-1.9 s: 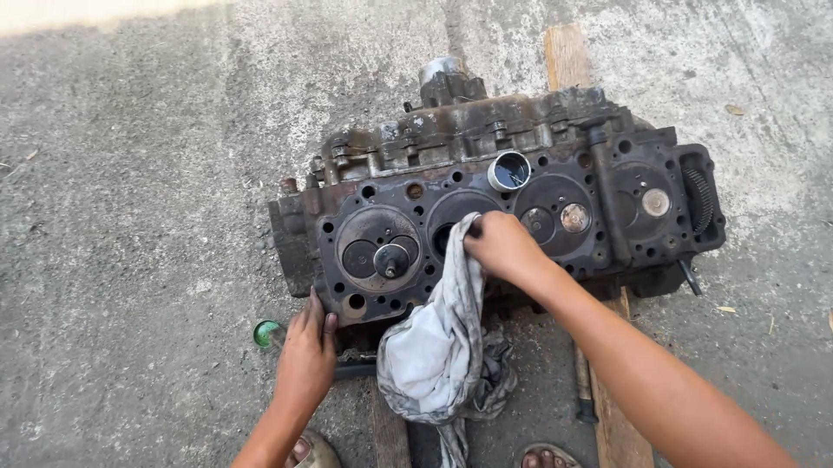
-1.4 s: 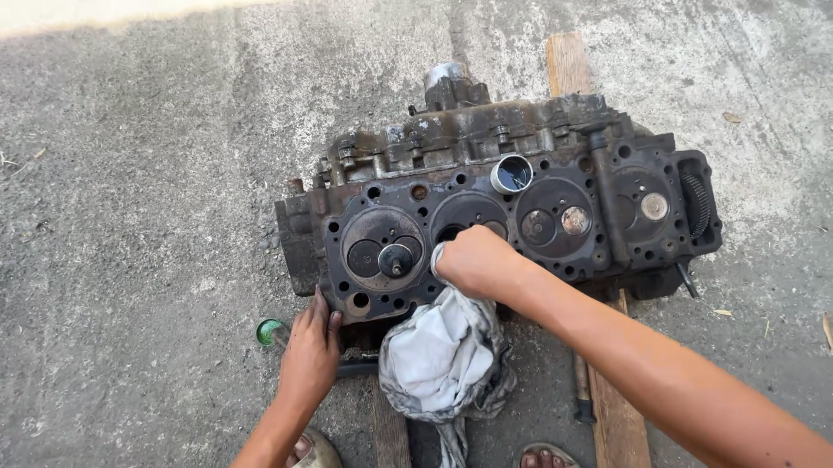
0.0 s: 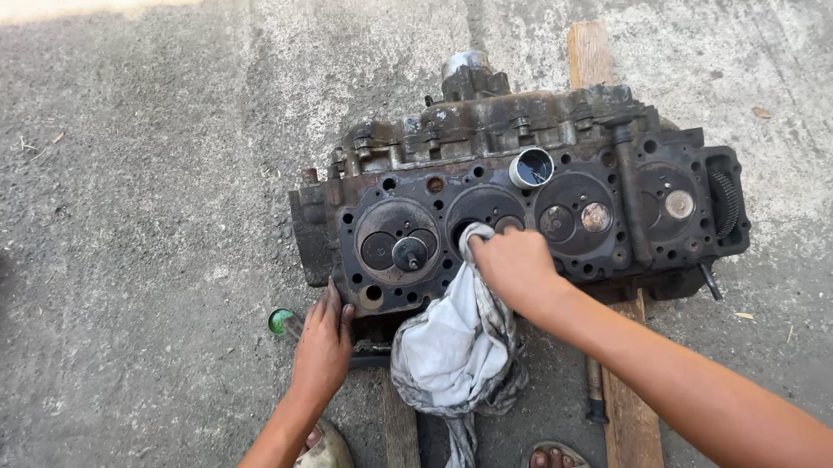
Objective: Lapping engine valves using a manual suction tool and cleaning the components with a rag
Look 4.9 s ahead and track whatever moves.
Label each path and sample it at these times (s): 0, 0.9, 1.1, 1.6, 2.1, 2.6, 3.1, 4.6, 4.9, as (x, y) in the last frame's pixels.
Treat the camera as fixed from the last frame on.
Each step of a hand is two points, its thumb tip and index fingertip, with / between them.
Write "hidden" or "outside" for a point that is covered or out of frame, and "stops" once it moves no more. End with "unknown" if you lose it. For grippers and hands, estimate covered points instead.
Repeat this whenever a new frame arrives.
dirty white rag: (456, 344) (506, 344) (499, 346) (496, 340) (502, 354) (490, 337) (486, 347) (475, 332) (475, 333)
right hand: (482, 255)/(490, 250) (510, 233)/(524, 226) (481, 238)/(483, 227) (482, 240)/(496, 243) (525, 286)/(528, 286) (496, 253)/(503, 239) (469, 261)/(479, 263) (475, 259)/(468, 283) (457, 240)/(436, 247)

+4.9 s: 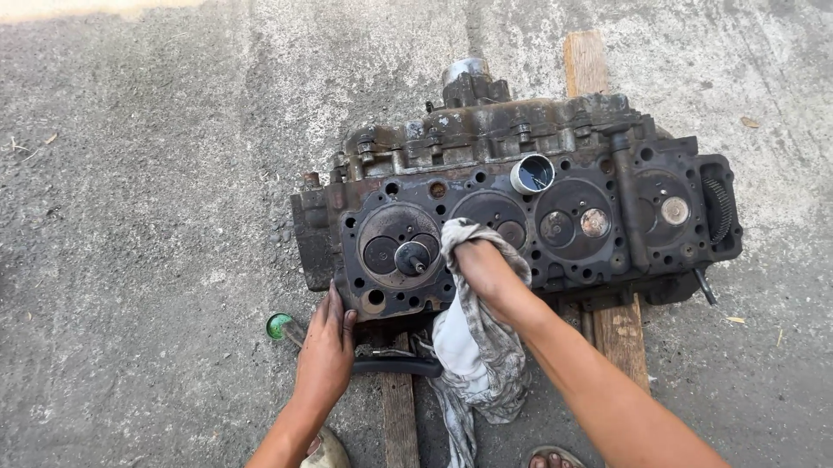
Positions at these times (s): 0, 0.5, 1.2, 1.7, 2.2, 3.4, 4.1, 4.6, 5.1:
dirty white rag: (478, 338) (476, 338) (484, 340) (481, 333) (469, 334) (480, 329) (487, 334) (491, 330) (514, 325)
right hand: (460, 246)/(438, 253) (461, 250)/(454, 275) (499, 294)/(503, 288) (465, 286)/(478, 271) (460, 300)/(475, 281) (453, 293)/(461, 273) (472, 305)/(481, 295) (470, 285)/(475, 267) (452, 302)/(456, 280)

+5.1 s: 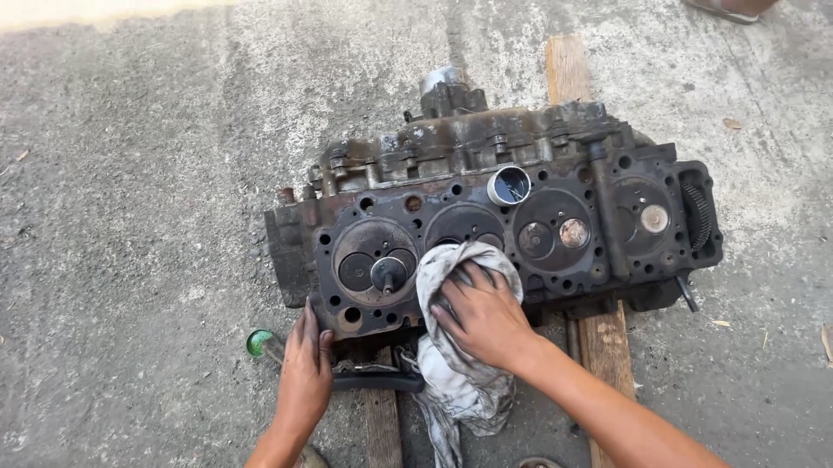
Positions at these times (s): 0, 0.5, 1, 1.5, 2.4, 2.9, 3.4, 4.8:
dirty white rag: (462, 358) (453, 378) (467, 375) hidden (517, 377) (520, 367) stops
steel engine valve: (388, 276) (388, 276) (388, 276) (388, 276) (388, 276) (388, 276) (388, 276) (413, 283)
left hand: (329, 335)/(311, 303) (331, 333)/(312, 301) (329, 332)/(312, 300) (337, 322)/(311, 289) (463, 384)/(472, 359) unknown
right hand: (438, 312)/(443, 289) (442, 307)/(462, 288) (433, 299)/(444, 268) (473, 383)/(456, 357) (646, 331)/(620, 326) unknown

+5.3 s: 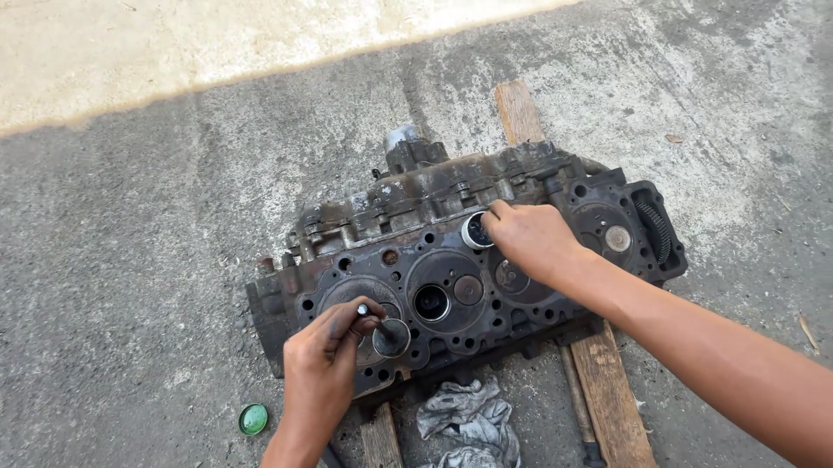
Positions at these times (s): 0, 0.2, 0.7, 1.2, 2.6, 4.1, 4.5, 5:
steel engine valve: (385, 331) (376, 325) (400, 317) (405, 314) (399, 315) (406, 310) (403, 306) (400, 313)
thin applicator stick: hidden (491, 231) (501, 248) (499, 247) (501, 243) (499, 245) (496, 267) (454, 339)
left hand: (356, 334)/(377, 308) (347, 322)/(368, 299) (369, 304)/(384, 287) (371, 301)/(383, 283) (366, 301)/(380, 284) (379, 293)/(390, 275) (376, 287)/(388, 270) (377, 278)/(386, 263)
right hand: (500, 228)/(500, 223) (498, 226)/(507, 222) (512, 249)/(519, 255) (510, 251)/(515, 251) (515, 251)/(519, 253) (513, 248)/(510, 263) (505, 270)/(501, 286) (473, 344)/(475, 347)

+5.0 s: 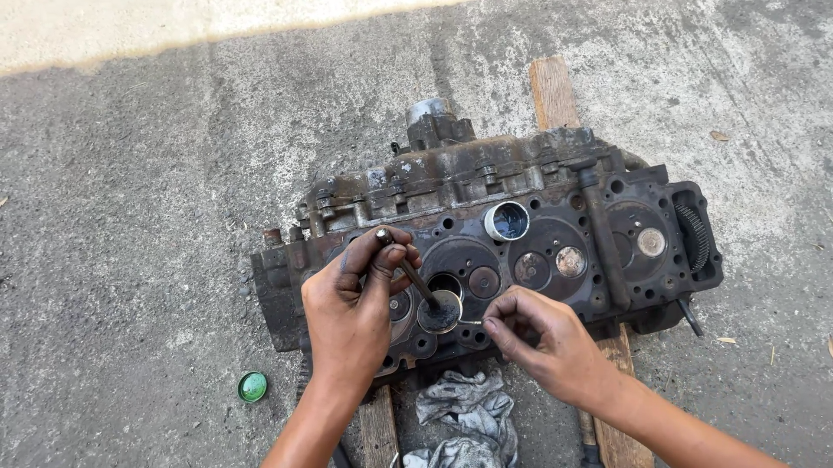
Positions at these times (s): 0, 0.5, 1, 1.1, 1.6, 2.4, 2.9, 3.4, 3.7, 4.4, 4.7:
thin applicator stick: (471, 322) (465, 326) (467, 322) (469, 321) (473, 316) (475, 312) (475, 307) (515, 229) (510, 223) (526, 233) (521, 259)
left hand: (398, 252)/(408, 237) (394, 251)/(404, 237) (393, 252)/(404, 238) (393, 252)/(403, 237) (392, 252)/(401, 237) (386, 251)/(396, 235) (377, 247)/(389, 234) (381, 254)/(395, 239) (382, 256)/(396, 240) (385, 257)/(399, 241) (374, 245)/(394, 241)
right hand: (490, 330)/(492, 333) (484, 336)/(486, 337) (486, 330)/(488, 334) (486, 329)/(489, 332) (489, 326)/(491, 328) (490, 322)/(493, 323) (492, 318)/(494, 317) (526, 227)/(532, 223) (523, 221)/(534, 224) (539, 242)/(547, 243) (534, 267)/(533, 271)

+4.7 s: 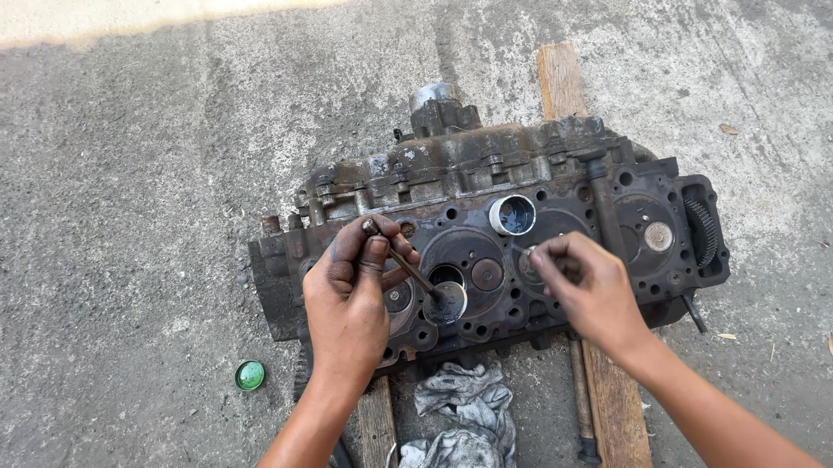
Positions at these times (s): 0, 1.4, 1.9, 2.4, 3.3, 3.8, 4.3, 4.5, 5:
thin applicator stick: (526, 251) (473, 320) (481, 299) (480, 310) (518, 224) (517, 221) (525, 229) (527, 228) (527, 236)
left hand: (376, 234)/(397, 231) (374, 236)/(389, 224) (372, 237)/(387, 226) (367, 237)/(382, 226) (377, 242)/(386, 225) (372, 242)/(387, 236) (367, 242)/(385, 238) stops
right hand: (539, 259)/(537, 263) (490, 330)/(491, 324) (498, 312)/(499, 307) (497, 322)/(499, 317) (531, 224)/(537, 219) (533, 224)/(542, 228) (540, 233)/(546, 235) (543, 233)/(547, 234) (543, 243)/(540, 252)

